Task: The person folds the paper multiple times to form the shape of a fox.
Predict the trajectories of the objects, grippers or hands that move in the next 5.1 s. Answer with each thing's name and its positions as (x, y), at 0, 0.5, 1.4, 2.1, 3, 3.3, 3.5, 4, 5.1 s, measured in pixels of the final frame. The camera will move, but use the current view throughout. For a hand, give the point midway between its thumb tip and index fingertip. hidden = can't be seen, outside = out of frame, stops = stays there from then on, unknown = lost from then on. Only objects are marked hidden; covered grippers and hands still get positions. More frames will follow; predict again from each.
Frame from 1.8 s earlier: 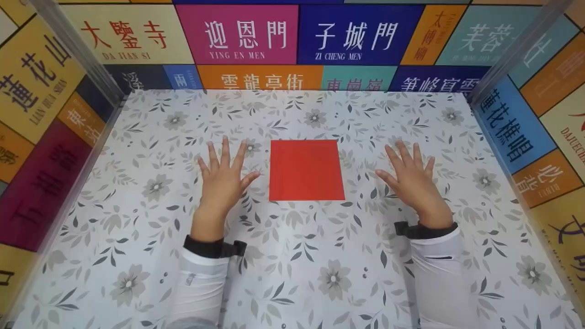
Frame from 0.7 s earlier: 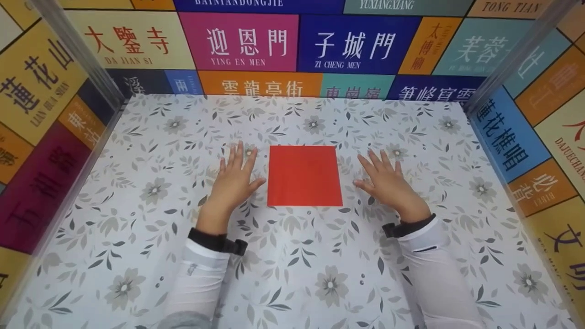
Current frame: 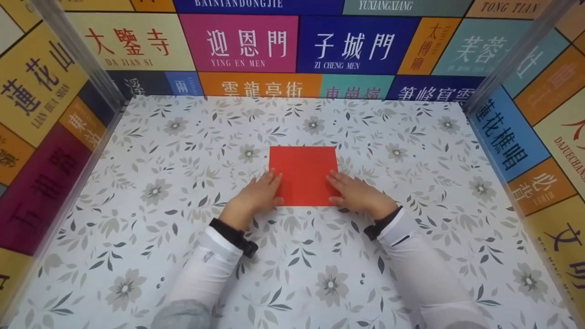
red origami paper: (304, 175) (304, 176) (307, 191) (315, 210) stops
left hand: (288, 181) (284, 167) (292, 192) (300, 214) (287, 175) (292, 187) unknown

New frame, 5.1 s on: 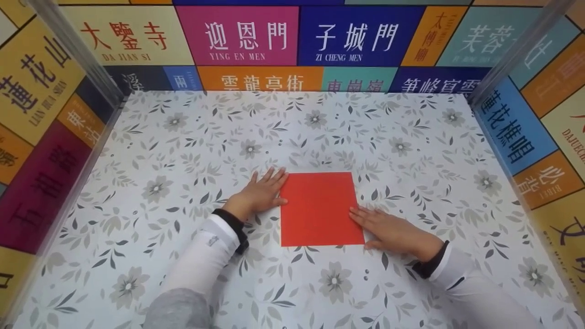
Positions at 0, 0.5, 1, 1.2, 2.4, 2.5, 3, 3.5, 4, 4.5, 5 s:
red origami paper: (320, 208) (320, 209) (320, 209) (320, 208) (315, 207) (314, 207) (304, 201) stops
right hand: (362, 226) (360, 225) (359, 220) (359, 217) (353, 204) (348, 199) (314, 175) (304, 172) stops

